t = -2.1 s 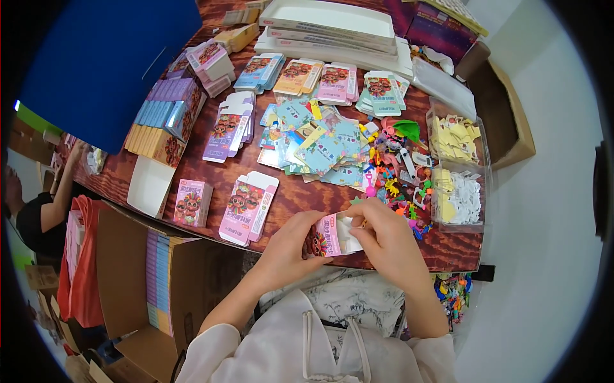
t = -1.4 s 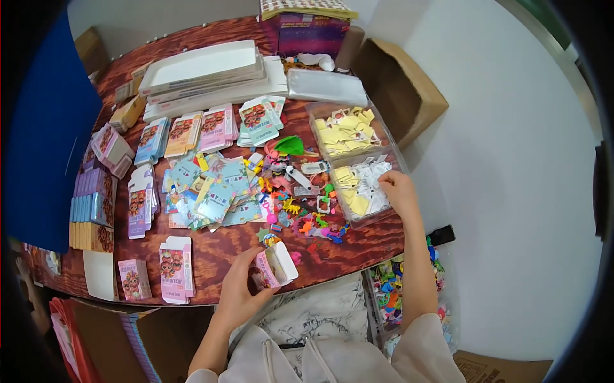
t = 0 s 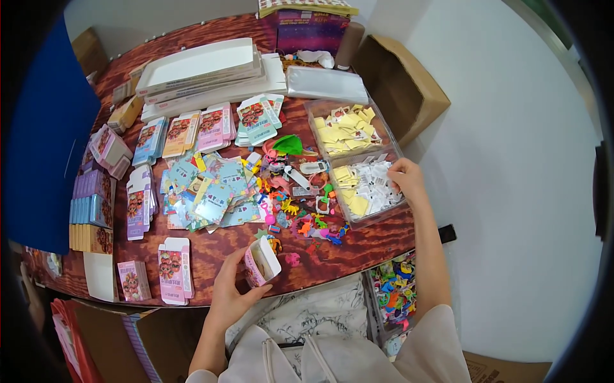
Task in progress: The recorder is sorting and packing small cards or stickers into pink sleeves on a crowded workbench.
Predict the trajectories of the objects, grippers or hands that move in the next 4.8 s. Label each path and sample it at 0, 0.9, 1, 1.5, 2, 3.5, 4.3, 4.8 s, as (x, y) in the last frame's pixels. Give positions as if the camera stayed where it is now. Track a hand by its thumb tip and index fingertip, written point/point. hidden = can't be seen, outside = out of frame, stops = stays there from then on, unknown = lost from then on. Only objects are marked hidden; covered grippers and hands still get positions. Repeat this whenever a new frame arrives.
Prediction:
pink printed carton: (259, 263) (256, 261) (257, 261) (256, 261) (256, 266) (249, 266) (244, 260) (272, 263)
small yellow sticker packet: hidden hidden hidden (365, 206) (373, 190) (245, 257) hidden hidden
left hand: (267, 289)/(248, 248) (265, 288)/(245, 248) (266, 288)/(246, 248) (266, 287)/(246, 247) (267, 291)/(245, 253) (264, 277)/(235, 249) (262, 275)/(226, 247) (279, 281)/(244, 251)
right hand: (387, 173)/(390, 173) (365, 206)/(363, 195) (362, 210)/(362, 200) (375, 207)/(374, 198) (380, 196)/(384, 192) (252, 256)/(239, 248) (265, 275)/(264, 263) (280, 256)/(286, 224)

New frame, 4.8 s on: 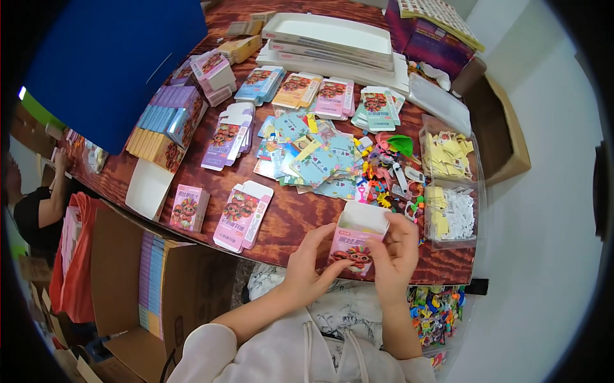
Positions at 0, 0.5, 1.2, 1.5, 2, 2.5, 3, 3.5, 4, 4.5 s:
pink printed carton: (355, 245) (363, 260) (359, 273) (357, 291) (363, 288) (357, 274) (358, 268) (344, 263) (346, 269) (339, 268)
left hand: (350, 265)/(331, 224) (350, 275)/(353, 232) (338, 277)/(347, 256) (332, 300)/(340, 294) (332, 297)/(345, 284) (328, 281)/(338, 252) (327, 278)/(337, 268) (329, 272)/(330, 239) (331, 275)/(335, 242) (327, 268)/(330, 231)
right hand: (368, 241)/(387, 214) (379, 252)/(381, 241) (366, 277)/(378, 268) (358, 317)/(378, 305) (360, 306)/(380, 296) (360, 286)/(378, 275) (362, 281)/(373, 265) (354, 261)/(355, 251) (358, 253)/(361, 251) (358, 265)/(353, 251)

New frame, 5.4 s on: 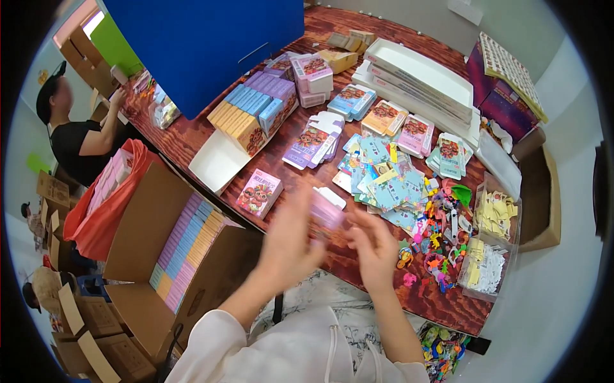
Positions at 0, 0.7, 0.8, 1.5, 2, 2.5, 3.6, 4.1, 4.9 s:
pink printed carton: (324, 211) (255, 190) stops
pink printed carton: hidden (323, 231) (335, 258) (364, 279) (374, 277) (370, 282) (378, 264) (349, 234) (354, 248)
pale illustrated card: hidden hidden hidden hidden hidden hidden (390, 192) (386, 195) (403, 253)
left hand: (318, 238)/(306, 188) (309, 238)/(298, 193) (339, 284)/(350, 255) (357, 281)/(372, 272) (363, 279)/(374, 252) (361, 288)/(369, 253) (360, 261)/(369, 222) (358, 267)/(352, 218) (343, 264)/(353, 226)
right hand: (353, 231)/(354, 215) (350, 228)/(353, 212) (351, 252)/(347, 241) (383, 275)/(385, 262) (394, 268)/(401, 260) (387, 274)/(392, 267) (404, 260)/(404, 250) (397, 207)/(388, 189) (407, 241)/(410, 240)

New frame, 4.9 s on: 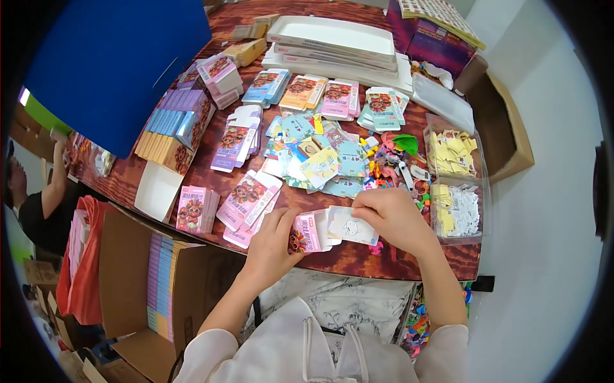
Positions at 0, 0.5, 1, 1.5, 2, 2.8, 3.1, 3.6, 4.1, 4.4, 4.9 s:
pink printed carton: (308, 233) (311, 234) (312, 232) (306, 230) (305, 231) (316, 242) (321, 238) (321, 241) (323, 240) (322, 233) (327, 235)
small orange toy in clear wrapper: hidden hidden hidden hidden hidden hidden (391, 201) (339, 229) (333, 218) (334, 219) hidden
left hand: (303, 252)/(297, 212) (313, 251)/(301, 215) (314, 251)/(304, 212) (308, 249)/(296, 210) (312, 253)/(299, 211) (313, 259)/(308, 219) (315, 255)/(310, 217) (327, 257)/(317, 221) stops
right hand: (356, 211)/(360, 209) (348, 222)/(348, 193) (325, 242)/(330, 226) (377, 223)/(382, 204) (429, 195)/(430, 187) (378, 213)/(384, 208) (392, 204)/(395, 197) (336, 233)/(336, 223) (344, 204)/(340, 198) (346, 224)/(344, 215) (347, 239)/(350, 233)

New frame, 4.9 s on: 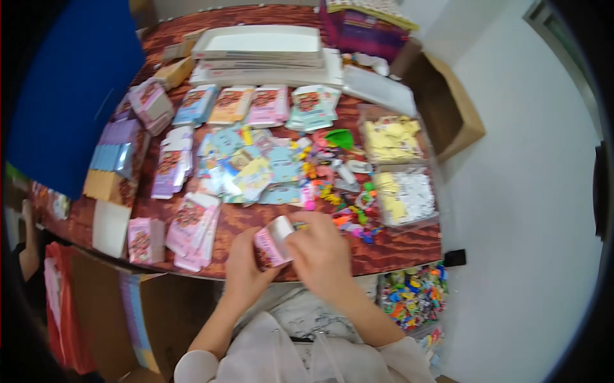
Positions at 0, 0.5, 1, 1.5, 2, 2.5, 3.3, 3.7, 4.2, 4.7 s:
small yellow sticker packet: hidden (398, 210) (408, 204) (423, 196) (422, 206) hidden hidden hidden hidden hidden
right hand: (291, 246)/(292, 240) (401, 208)/(408, 205) (411, 201)/(414, 200) (420, 191)/(422, 191) (416, 193)/(417, 190) (402, 204)/(406, 204) (409, 200)/(413, 197) (410, 203)/(414, 198) (414, 201)/(416, 198) (401, 200)/(403, 191)

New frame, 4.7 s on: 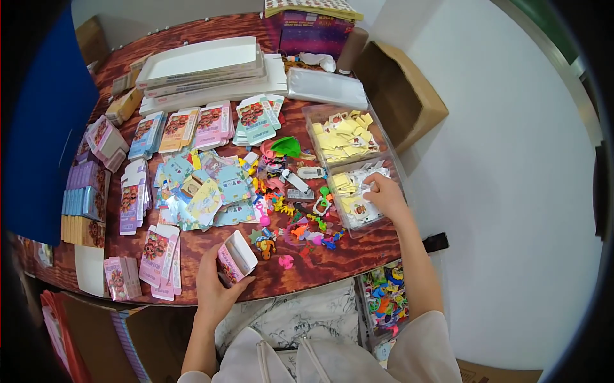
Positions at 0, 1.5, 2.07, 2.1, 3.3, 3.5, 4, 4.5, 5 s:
pink printed carton: (236, 259) (250, 268) (250, 265) (250, 265) (263, 275) (271, 281) (267, 282) (269, 286) (258, 283)
left hand: (249, 279)/(223, 245) (261, 281)/(236, 249) (263, 281)/(236, 251) (263, 281)/(236, 251) (258, 292)/(234, 255) (262, 293)/(249, 257) stops
right hand: (366, 197)/(367, 186) (248, 260)/(249, 251) (259, 253)/(254, 243) (261, 255)/(255, 244) (281, 264)/(277, 247) (289, 264)/(282, 256) (276, 272)/(275, 265) (282, 275)/(276, 268) (271, 268)/(261, 262)

